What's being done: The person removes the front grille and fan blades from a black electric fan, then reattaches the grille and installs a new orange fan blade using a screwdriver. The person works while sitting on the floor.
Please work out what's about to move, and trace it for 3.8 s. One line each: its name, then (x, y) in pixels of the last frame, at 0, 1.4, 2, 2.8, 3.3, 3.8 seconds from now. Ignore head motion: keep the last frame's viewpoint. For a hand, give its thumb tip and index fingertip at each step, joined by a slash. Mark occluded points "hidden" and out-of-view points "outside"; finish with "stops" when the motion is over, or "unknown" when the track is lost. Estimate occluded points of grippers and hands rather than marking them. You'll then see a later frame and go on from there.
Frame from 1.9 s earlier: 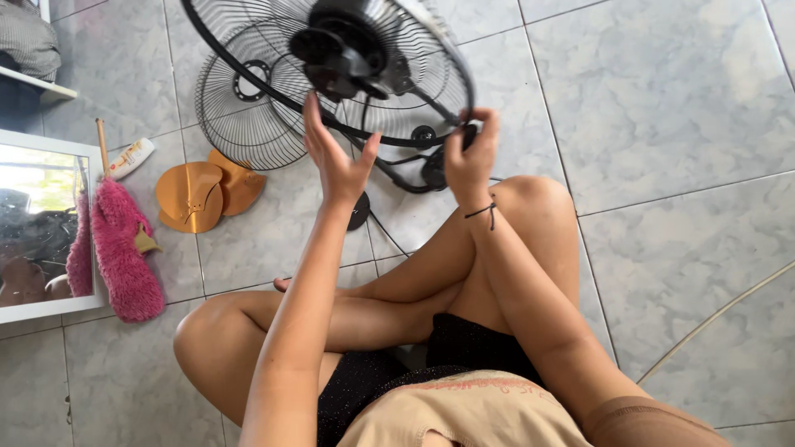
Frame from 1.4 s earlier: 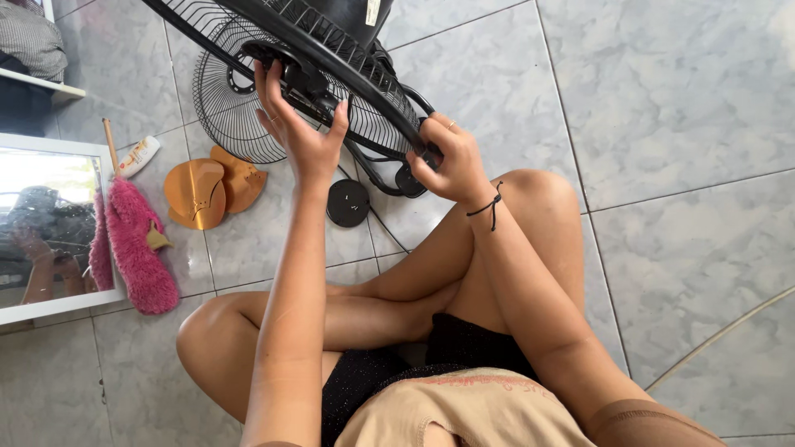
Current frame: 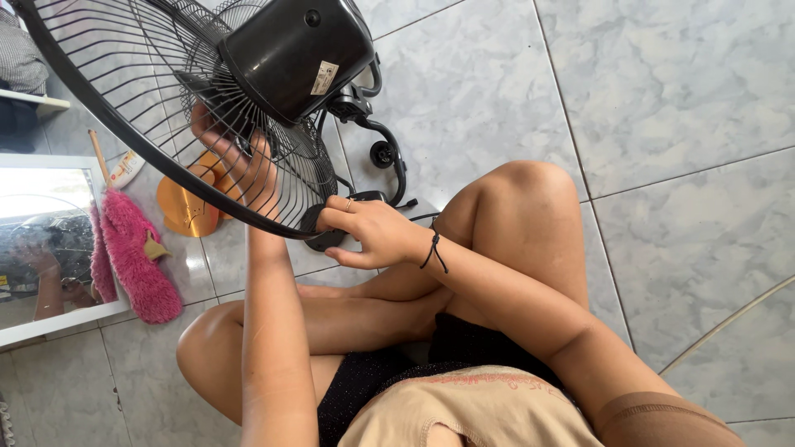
black electric fan body with rear grille: (280, 93) (290, 92) (294, 90) (305, 76) (312, 82) (308, 72)
black grille rim ring: (168, 106) (207, 124) (227, 122) (266, 100) (248, 104) (233, 59)
screwdriver with black handle: hidden (382, 166) (389, 163) (384, 160) (387, 193) (375, 171)
left hand: (264, 150)/(198, 125) (258, 134)/(195, 105) (255, 139)/(185, 112) (333, 249)/(235, 214) (302, 142)/(256, 109) (232, 53)/(218, 31)
right hand: (330, 254)/(324, 231) (375, 153)/(367, 144) (390, 135)/(379, 152) (378, 184)/(372, 173) (378, 174)/(372, 176) (376, 177)/(367, 172)

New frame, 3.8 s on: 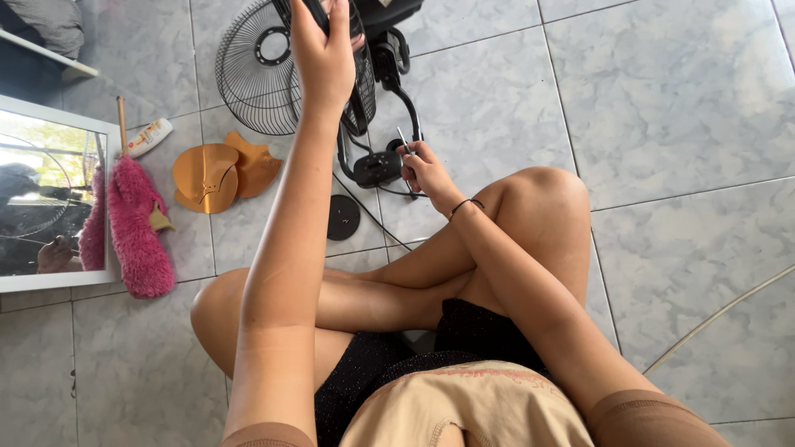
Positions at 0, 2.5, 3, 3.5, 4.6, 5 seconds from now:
black electric fan body with rear grille: (370, 56) (380, 83) (388, 83) (388, 79) (386, 87) (386, 86)
black grille rim ring: (317, 25) hidden hidden hidden (274, 75) (323, 127)
right hand: (407, 157)/(399, 152) (408, 46)/(405, 62) (410, 46)/(412, 66) (409, 49)/(407, 65) (416, 53)/(403, 59) (421, 61)/(409, 65)

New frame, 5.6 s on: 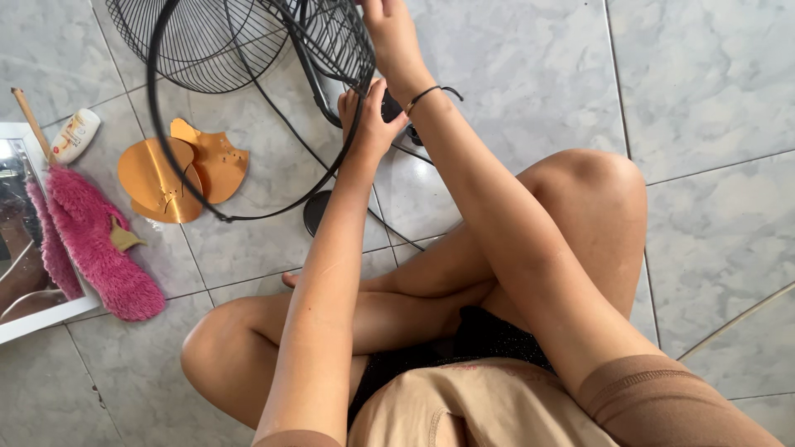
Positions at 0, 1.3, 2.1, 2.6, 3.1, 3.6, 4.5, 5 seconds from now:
black electric fan body with rear grille: (333, 43) (339, 53) (336, 57) (332, 60) (333, 57) (339, 47) (305, 77) (316, 136)
black grille rim ring: (258, 99) (259, 97) (258, 102) (260, 102) (260, 100) (241, 106) (123, 134) (98, 216)
screwdriver with black handle: hidden hidden hidden hidden (360, 47) (394, 44) outside outside
left hand: (405, 114)/(386, 81) (411, 119)/(392, 92) (410, 122)/(391, 95) (409, 122)/(390, 94) (411, 121)/(392, 95) (410, 120)/(388, 91) (282, 136)/(289, 137) (172, 177)/(181, 174)
right hand: outside (376, 5)/(365, 18) (369, 8)/(366, 12) (366, 22)/(368, 23) (364, 17)/(371, 26) (385, 4)/(383, 14) (468, 16)/outside (557, 20)/outside

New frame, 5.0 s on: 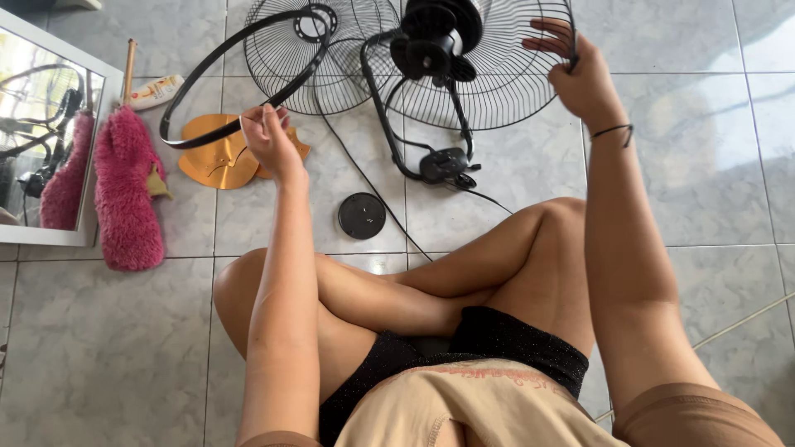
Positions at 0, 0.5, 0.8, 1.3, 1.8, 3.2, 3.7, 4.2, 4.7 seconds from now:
black electric fan body with rear grille: (435, 60) (433, 72) (430, 65) (433, 81) (437, 88) (404, 102) stops
black grille rim ring: (246, 77) (258, 90) (295, 132) stops
screwdriver with black handle: (573, 52) (580, 56) (562, 87) (565, 59) (573, 59) (551, 142) (541, 123) (526, 93) (393, 85)
orange fan blade: (217, 151) (217, 151) (217, 151) (217, 151) (224, 137) (308, 178) (416, 199) (438, 121) (361, 83)
left hand: (265, 108)/(269, 112) (326, 137)/(325, 141) (362, 157)/(358, 156) (355, 174)/(347, 168) (264, 138)/(241, 119) (318, 177)/(314, 178) (376, 239)/(397, 230) (371, 169)/(336, 128) (391, 100)/(376, 95)
right hand: (558, 72)/(536, 26) (548, 68)/(544, 43) (532, 94)/(531, 60) (544, 85)/(526, 60) (552, 92)/(530, 68) (523, 140)/(531, 120) (459, 166)/(447, 182) (494, 102)/(496, 91) (404, 72)/(373, 51)

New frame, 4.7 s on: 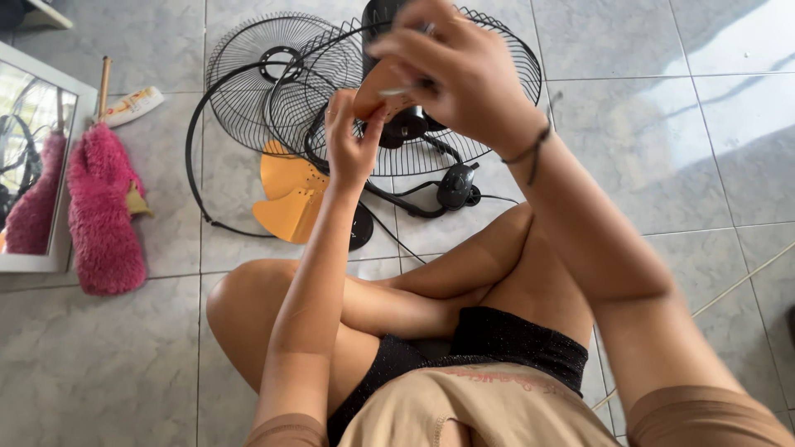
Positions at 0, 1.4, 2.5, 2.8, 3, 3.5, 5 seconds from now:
screwdriver with black handle: (410, 89) (456, 64) (468, 87) (465, 90) (462, 93) (462, 91) (472, 102)
orange fan blade: (388, 84) (385, 56) (424, 52) (428, 55) (430, 55) (427, 56) (442, 61)
left hand: (387, 108)/(372, 103) (377, 108)/(371, 102) (390, 98)/(384, 94) (392, 102)/(385, 90) (392, 101)/(386, 87) (390, 100)/(384, 85) (401, 101)/(394, 84)
right hand: (419, 78)/(395, 55) (426, 78)/(434, 63) (433, 92)/(435, 98) (431, 94)/(433, 105) (426, 99)/(435, 106) (427, 99)/(432, 113) (444, 98)/(449, 107)

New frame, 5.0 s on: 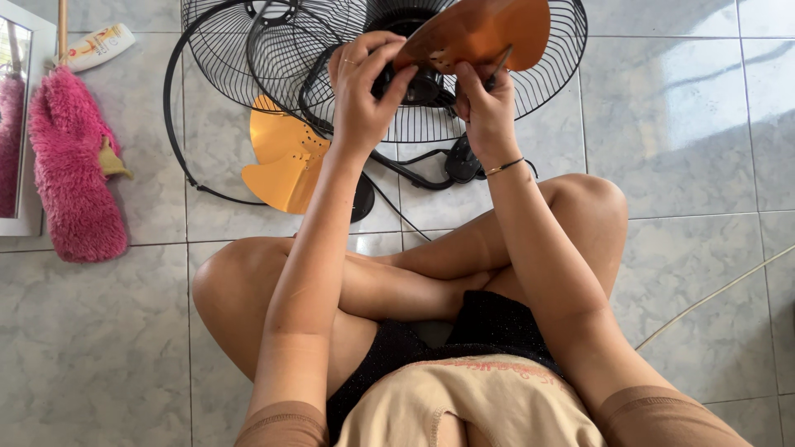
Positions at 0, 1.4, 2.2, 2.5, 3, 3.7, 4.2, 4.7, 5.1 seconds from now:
screwdriver with black handle: (496, 72) (470, 24) (505, 152) (498, 154) (544, 140) (424, 197) (406, 207) (403, 209) (403, 195)
orange fan blade: (475, 35) (392, 24) (369, 31) (371, 33) (374, 46) (371, 56) (366, 60) (360, 64) (357, 65)
small black fan knob: (483, 170) (483, 170) (483, 170) (486, 173) (525, 158) (405, 211) (404, 207) (396, 212) (393, 210)
left hand: (414, 70)/(407, 49) (390, 54)/(389, 49) (392, 53)/(392, 45) (392, 53)/(393, 46) (396, 57)/(397, 56) (393, 64)/(395, 65) stops
right hand: (463, 65)/(467, 76) (434, 30)/(432, 20) (499, 169)/(499, 172) (492, 175)/(497, 171) (536, 160)/(544, 157) (417, 207)/(428, 206) (407, 222)/(403, 200) (395, 216)/(394, 209) (397, 199)/(401, 203)

